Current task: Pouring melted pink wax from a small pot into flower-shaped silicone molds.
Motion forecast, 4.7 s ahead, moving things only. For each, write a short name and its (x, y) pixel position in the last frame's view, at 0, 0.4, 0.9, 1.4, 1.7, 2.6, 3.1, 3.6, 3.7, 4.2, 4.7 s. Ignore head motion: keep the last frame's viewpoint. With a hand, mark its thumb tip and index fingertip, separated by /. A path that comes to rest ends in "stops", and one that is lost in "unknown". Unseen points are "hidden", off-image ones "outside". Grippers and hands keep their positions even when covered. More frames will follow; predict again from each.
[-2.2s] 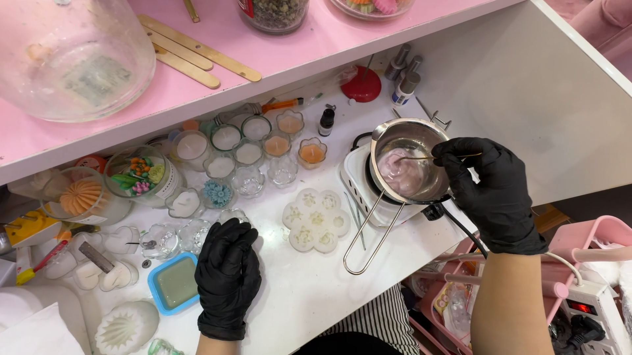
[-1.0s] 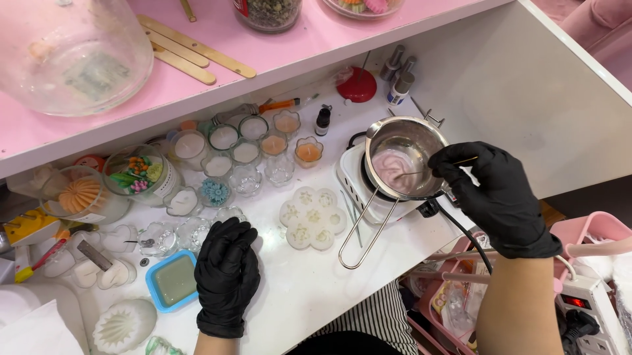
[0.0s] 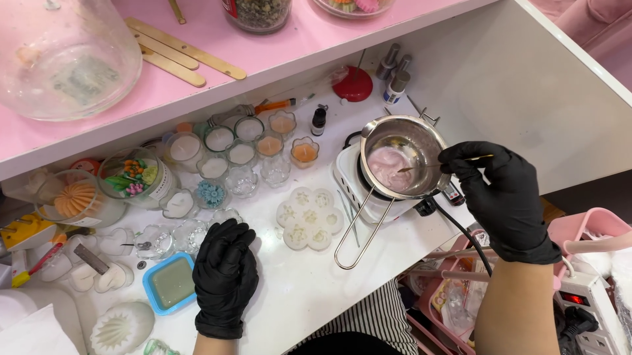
thin gold stirring spoon: (444, 164) (435, 166) (438, 166) (436, 167) (433, 169) (438, 156) (424, 161) (429, 168) (426, 159) (430, 157) (438, 166)
right hand: (458, 163)/(456, 153) (443, 167)/(441, 157) (446, 169)/(444, 157) (445, 169)/(441, 158) (444, 166)/(436, 160) (451, 158)/(438, 153) (437, 166)/(424, 156) (447, 171)/(431, 160) (440, 166)/(427, 155) (445, 167)/(432, 151) (452, 167)/(440, 154)

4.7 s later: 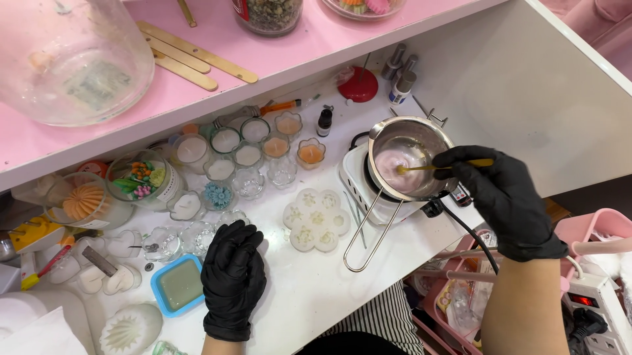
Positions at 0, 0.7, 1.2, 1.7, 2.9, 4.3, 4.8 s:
small steel melting pot with wire handle: (411, 159) (411, 159) (411, 159) (422, 162) (428, 170) (424, 170) (409, 164)
thin gold stirring spoon: (444, 167) (463, 155) (460, 172) (483, 173) (477, 188) (470, 191) (450, 183)
left hand: (250, 250)/(261, 233) (250, 251)/(262, 233) (344, 237)/(354, 216) (394, 244)/(402, 232) (399, 254)/(402, 234) (398, 254)/(400, 236) (389, 245)/(395, 234)
right hand: (459, 167)/(446, 154) (470, 162)/(463, 146) (470, 173)/(460, 162) (510, 170)/(498, 164) (504, 183)/(489, 180) (502, 187)/(483, 184) (480, 187)/(471, 173)

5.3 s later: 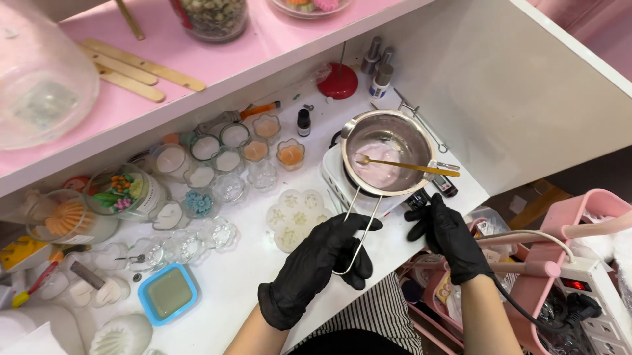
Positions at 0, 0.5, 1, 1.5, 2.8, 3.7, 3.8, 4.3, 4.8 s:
thin gold stirring spoon: (408, 166) (408, 166) (408, 166) (408, 166) (408, 166) (408, 166) (406, 166) (396, 161) (435, 156)
translucent multi-cavity flower silicone mold: (298, 219) (298, 219) (298, 219) (294, 224) (329, 307) (292, 299) (305, 245) stops
left hand: (348, 229)/(376, 227) (248, 262)/(272, 251) (286, 247)/(273, 265) (282, 240)/(278, 262) (325, 328)/(320, 315) (284, 269)/(277, 281) (285, 253)/(288, 258) (347, 223)/(367, 219) (362, 234)/(374, 229)
right hand: (438, 196)/(413, 215) (413, 205)/(425, 198) (416, 201)/(422, 197) (407, 206)/(423, 196) (422, 204)/(421, 202) (453, 186)/(462, 155) (433, 177)/(443, 144) (407, 173)/(398, 154) (464, 161)/(446, 149)

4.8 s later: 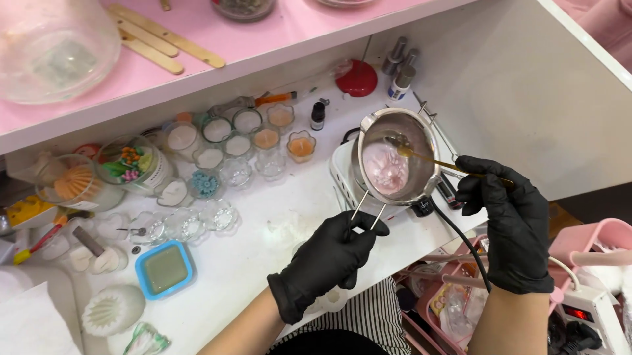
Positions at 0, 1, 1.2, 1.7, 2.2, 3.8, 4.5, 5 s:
thin gold stirring spoon: (454, 168) (456, 186) (445, 189) (463, 174) (438, 184) (444, 164) (440, 149) (444, 161)
right hand: (486, 177)/(468, 163) (491, 185)/(472, 178) (483, 187)/(464, 182) (501, 183)/(485, 173) (483, 184)/(464, 179) (477, 151)/(460, 149) (472, 139)/(461, 135) (472, 143)/(456, 143)

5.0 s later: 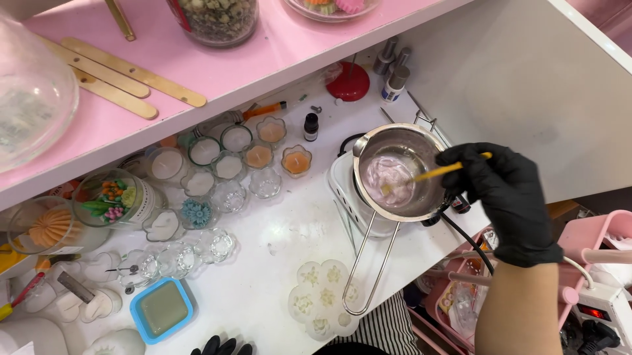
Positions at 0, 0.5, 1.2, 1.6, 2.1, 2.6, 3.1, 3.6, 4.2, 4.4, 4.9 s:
small steel melting pot with wire handle: (402, 172) (402, 172) (401, 171) (393, 168) (331, 217) (277, 258) (303, 274) (306, 271) (309, 268) (309, 265) (307, 261)
thin gold stirring spoon: (437, 172) (449, 155) (457, 174) (463, 171) (411, 225) (373, 260) (373, 265) (372, 269) stops
right hand: (467, 154)/(449, 153) (487, 139)/(466, 143) (493, 157)/(467, 161) (490, 173)/(479, 165) (458, 226)/(440, 210) (421, 258)/(401, 248) (428, 270)/(406, 261) (427, 275)/(401, 258) stops

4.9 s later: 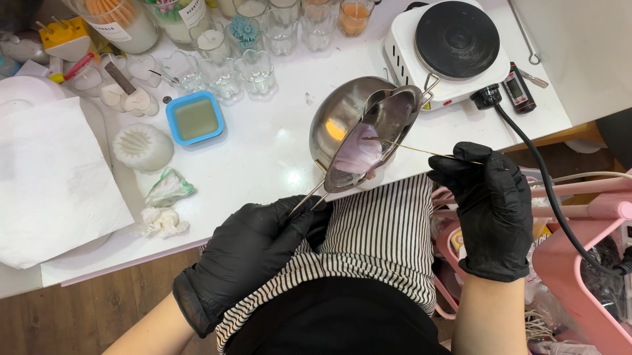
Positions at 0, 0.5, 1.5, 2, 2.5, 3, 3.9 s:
small steel melting pot with wire handle: (364, 134) (365, 130) (359, 128) (360, 131) (357, 125) (352, 120) (356, 118)
left hand: (311, 219)/(318, 212) (311, 216)/(319, 200) (312, 211)/(317, 214) (308, 219)/(316, 211) (308, 215)/(317, 202) (299, 210)/(307, 190) (301, 210)/(307, 186)
right hand: (493, 165)/(465, 151) (497, 164)/(469, 149) (489, 162)/(461, 148) (486, 167)/(460, 151) (486, 164)/(459, 148) (476, 163)/(451, 147) (475, 162)/(450, 145)

